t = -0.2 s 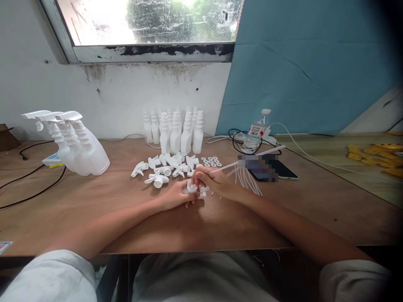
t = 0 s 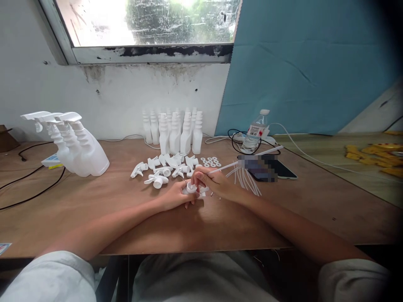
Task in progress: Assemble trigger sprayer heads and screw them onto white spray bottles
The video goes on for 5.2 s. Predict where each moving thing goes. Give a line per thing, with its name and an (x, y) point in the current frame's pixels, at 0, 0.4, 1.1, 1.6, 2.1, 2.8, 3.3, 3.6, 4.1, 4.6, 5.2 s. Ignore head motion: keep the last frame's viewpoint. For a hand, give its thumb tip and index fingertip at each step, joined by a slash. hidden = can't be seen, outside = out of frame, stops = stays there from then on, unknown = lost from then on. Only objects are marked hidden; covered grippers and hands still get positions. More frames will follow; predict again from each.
white trigger sprayer head: (194, 190) (194, 189) (193, 189) (193, 187) (194, 188) (193, 188) (190, 183) (188, 177) (232, 133) (395, 31) (325, 63)
thin white dip tube: (241, 161) (230, 152) (234, 165) (231, 162) (232, 159) (222, 162) (198, 139) (228, 156) (242, 129) (266, 82) (239, 95)
white plastic spray bottle: (164, 138) (164, 138) (164, 138) (164, 138) (164, 138) (164, 138) (164, 138) (164, 138) (164, 138) (155, 120) (178, 127)
left hand: (201, 195)/(198, 192) (201, 195)/(197, 193) (201, 193)/(196, 193) (202, 192)/(196, 192) (201, 193)/(197, 191) (201, 192)/(196, 190) (198, 188)/(189, 179) (194, 183)/(193, 170) (169, 132)/(155, 117) (152, 131)/(152, 118) (167, 136)/(173, 124)
right hand: (196, 174)/(197, 185) (192, 176)/(192, 180) (188, 185)/(193, 187) (193, 183)/(195, 183) (195, 179)/(194, 183) (190, 180)/(193, 186) (203, 174)/(216, 184) (199, 182)/(188, 177) (232, 143)/(241, 127) (367, 33)/(344, 29) (293, 70)/(281, 66)

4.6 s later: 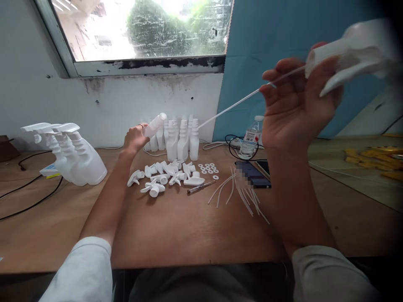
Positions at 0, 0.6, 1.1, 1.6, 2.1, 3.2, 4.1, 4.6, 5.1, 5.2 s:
white trigger sprayer head: (359, 52) (301, 79) (203, 124) (178, 139) (176, 140) (177, 143) (177, 144) (180, 144) (137, 127) (116, 122)
thin white dip tube: (251, 95) (226, 107) hidden hidden hidden hidden hidden hidden hidden hidden
white plastic spray bottle: (151, 129) (172, 136) (188, 177) (175, 187) (174, 192) (174, 193) (173, 194) (176, 195) (146, 185) (130, 177)
left hand: (149, 139)/(149, 127) (162, 144)/(169, 132) (177, 185)/(182, 174) (181, 150)/(177, 133) (172, 139)/(174, 136) (172, 141)/(165, 144) (172, 144)/(168, 143) (171, 140)/(172, 140) (133, 129)/(134, 118) (110, 121)/(107, 109)
right hand: (334, 53)/(315, 49) (272, 85)/(262, 80) (193, 133)/(195, 132) (171, 153)/(181, 146) (179, 153)/(172, 151) (171, 156)/(169, 152) (172, 156)/(169, 160) (171, 156)/(166, 168) (180, 150)/(166, 134) (196, 135)/(183, 118)

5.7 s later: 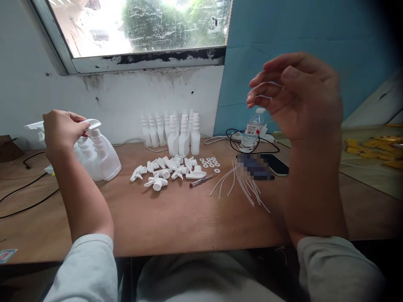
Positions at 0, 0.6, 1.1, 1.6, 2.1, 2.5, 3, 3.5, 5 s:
white trigger sprayer head: (138, 173) (138, 173) (138, 173) (139, 172) (166, 170) (194, 201) (191, 200) hidden (190, 199)
small white ring gasket: (217, 170) (217, 170) (217, 170) (217, 170) (217, 170) (217, 164) (187, 194) hidden hidden
left hand: (92, 129)/(89, 123) (84, 128)/(75, 122) (137, 135)/(137, 132) (145, 172)/(145, 170) (168, 175)/(165, 167) (194, 213)/(193, 198) (194, 210)/(195, 196) unknown
right hand: (279, 73)/(268, 71) (290, 70)/(284, 71) (245, 109)/(240, 119) (221, 170)/(216, 170) (220, 171)/(214, 170) (215, 167)/(215, 168) (196, 199)/(192, 202) (196, 204)/(192, 202) (228, 171)/(226, 174)

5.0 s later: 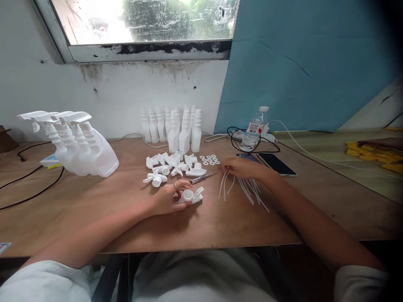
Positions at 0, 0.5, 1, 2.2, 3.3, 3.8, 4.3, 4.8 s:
white trigger sprayer head: (190, 196) (191, 197) (192, 199) (192, 198) (192, 200) (191, 198) (190, 205) (207, 173)
thin white dip tube: (224, 172) (214, 154) (215, 154) (218, 158) (203, 152) (202, 151) hidden hidden
left hand: (190, 205)/(192, 191) (193, 208)/(195, 197) (194, 210)/(196, 199) (194, 207)/(196, 198) (195, 208)/(192, 202) (193, 203)/(192, 199) (191, 204)/(193, 201) (173, 141)/(165, 134)
right hand: (229, 169)/(227, 172) (207, 175)/(208, 175) (196, 181)/(194, 189) (193, 184)/(192, 192) (188, 191)/(192, 196) (189, 188)/(190, 191) (196, 198)/(186, 201) (217, 169)/(210, 161)

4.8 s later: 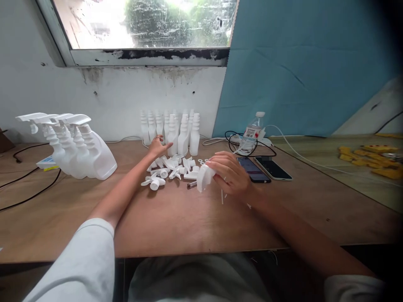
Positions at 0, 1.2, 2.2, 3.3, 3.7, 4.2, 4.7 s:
white trigger sprayer head: (205, 177) (248, 98) (184, 132) (177, 136) (179, 137) stops
white plastic spray bottle: (172, 138) (189, 129) (180, 183) (176, 185) (177, 186) stops
left hand: (172, 144)/(164, 137) (173, 139)/(175, 130) (188, 130)/(192, 125) (179, 134)/(171, 133) (181, 137)/(171, 136) stops
right hand: (214, 172)/(208, 165) (225, 105)/(231, 98) (182, 149)/(180, 145) (176, 153)/(175, 152) (175, 155)/(173, 154) (175, 153)/(174, 150) (176, 153)/(174, 155)

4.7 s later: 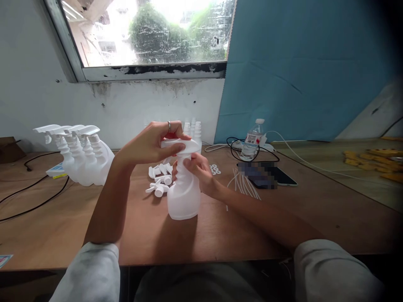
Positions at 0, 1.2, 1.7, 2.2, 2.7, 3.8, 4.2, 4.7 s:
white trigger sprayer head: (185, 148) (109, 124) (106, 131) stops
white plastic spray bottle: (184, 194) (124, 164) stops
white trigger sprayer head: (157, 190) (157, 190) (157, 190) (157, 190) (159, 189) (198, 213) (191, 205) (191, 204)
small white ring gasket: hidden (219, 171) (219, 171) (219, 171) (219, 171) (213, 170) (196, 196) (197, 197)
left hand: (186, 147)/(176, 145) (110, 122)/(109, 118) (112, 131)/(106, 129) unknown
right hand: (182, 161)/(179, 162) (255, 103)/(262, 91) (277, 95)/(288, 83) (227, 130)/(228, 131) (221, 172)/(217, 172) (213, 171)/(210, 171) (197, 202)/(195, 205) (201, 204)/(199, 204)

